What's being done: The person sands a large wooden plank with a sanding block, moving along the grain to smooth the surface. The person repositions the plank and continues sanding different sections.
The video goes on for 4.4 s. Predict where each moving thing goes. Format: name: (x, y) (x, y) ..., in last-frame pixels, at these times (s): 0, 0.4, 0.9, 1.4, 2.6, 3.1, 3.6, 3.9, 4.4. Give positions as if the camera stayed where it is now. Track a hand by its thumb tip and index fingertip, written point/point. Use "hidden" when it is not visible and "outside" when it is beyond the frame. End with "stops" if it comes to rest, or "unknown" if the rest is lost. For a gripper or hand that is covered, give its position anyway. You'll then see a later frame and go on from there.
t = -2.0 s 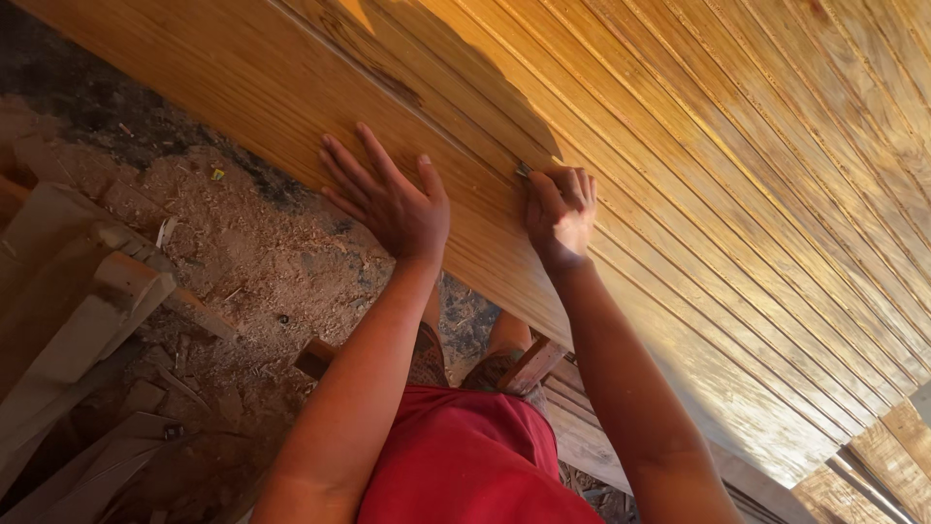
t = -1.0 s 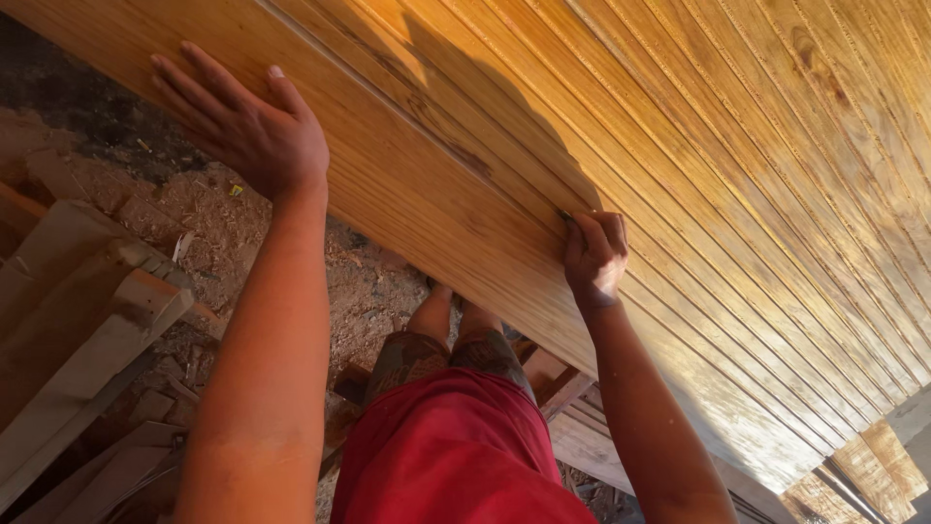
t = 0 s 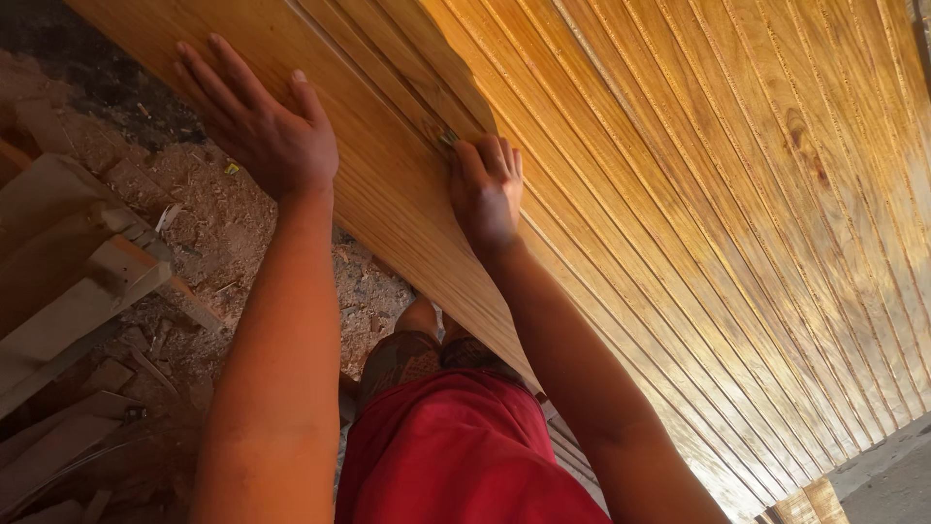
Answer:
small folded sandpaper piece: (449, 143) (436, 121) (441, 121) (406, 81) (384, 49) (401, 79) outside (389, 73) (414, 104)
left hand: (285, 75)/(214, 40) (286, 68)/(211, 34) (279, 39)/outside (286, 60)/(198, 24) (281, 54)/(183, 10) outside outside outside outside
right hand: (458, 154)/(457, 151) (450, 135)/(449, 134) (451, 123)/(451, 122) (414, 86)/(415, 88) (395, 73)/(394, 63) (414, 105)/(411, 95) (346, 27)/(342, 15) (393, 79)/(390, 70) (423, 112)/(418, 103)

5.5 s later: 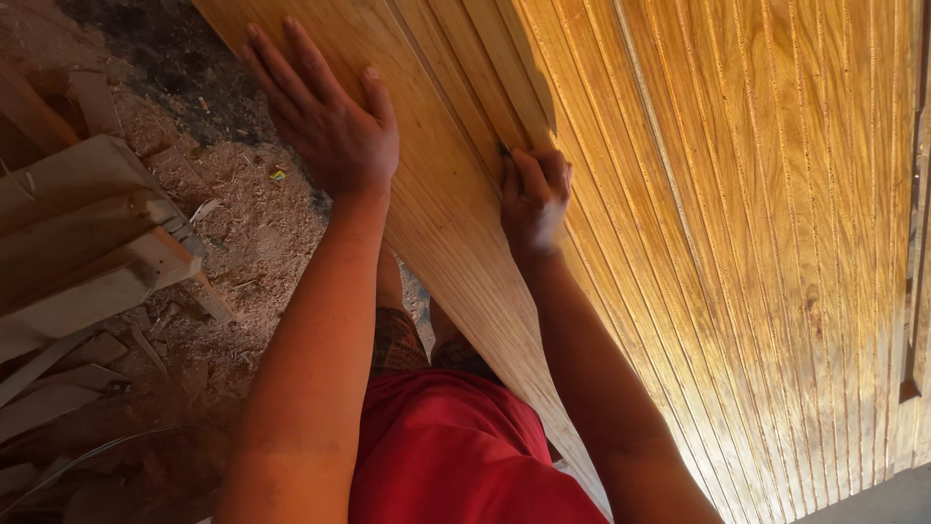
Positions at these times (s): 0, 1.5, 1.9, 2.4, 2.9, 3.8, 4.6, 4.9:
small folded sandpaper piece: (505, 151) (494, 144) (465, 104) (434, 32) (442, 55) outside outside outside
left hand: (355, 75)/(288, 30) (357, 60)/(276, 11) (348, 55)/(263, 6) (350, 54)/(265, 4) (355, 55)/outside outside outside outside
right hand: (512, 160)/(514, 153) (498, 148)/(498, 141) (470, 113)/(470, 101) (440, 47)/(439, 36) (449, 62)/(448, 50) outside outside outside

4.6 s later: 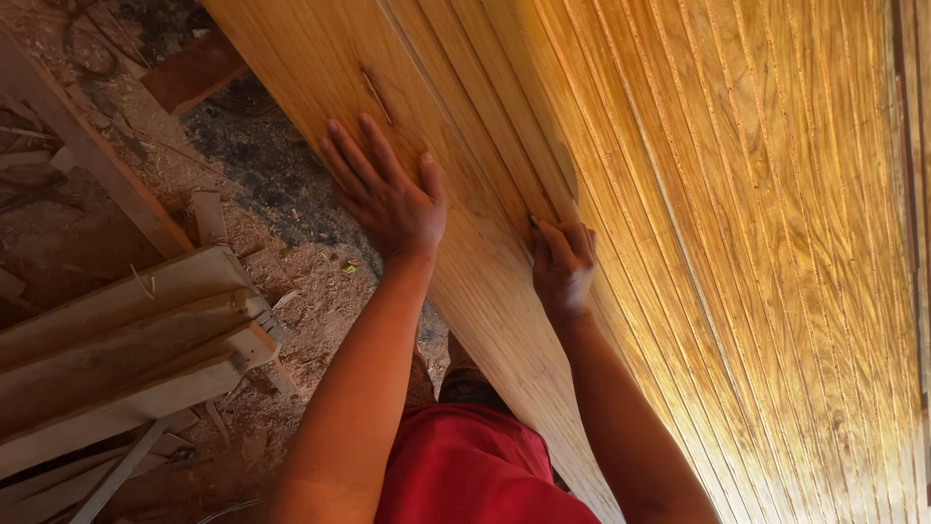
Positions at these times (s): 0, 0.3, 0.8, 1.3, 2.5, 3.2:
small folded sandpaper piece: (535, 223) (449, 57) (435, 49) (440, 54) (545, 234) (452, 80)
left hand: (419, 151)/(360, 117) (419, 150)/(352, 111) (416, 146)/(352, 108) (419, 148)/(355, 113) (423, 148)/(362, 110) outside
right hand: (535, 223)/(537, 219) (459, 83)/(461, 86) (442, 61)/(445, 68) (443, 67)/(445, 72) (548, 243)/(554, 239) (456, 87)/(457, 79)

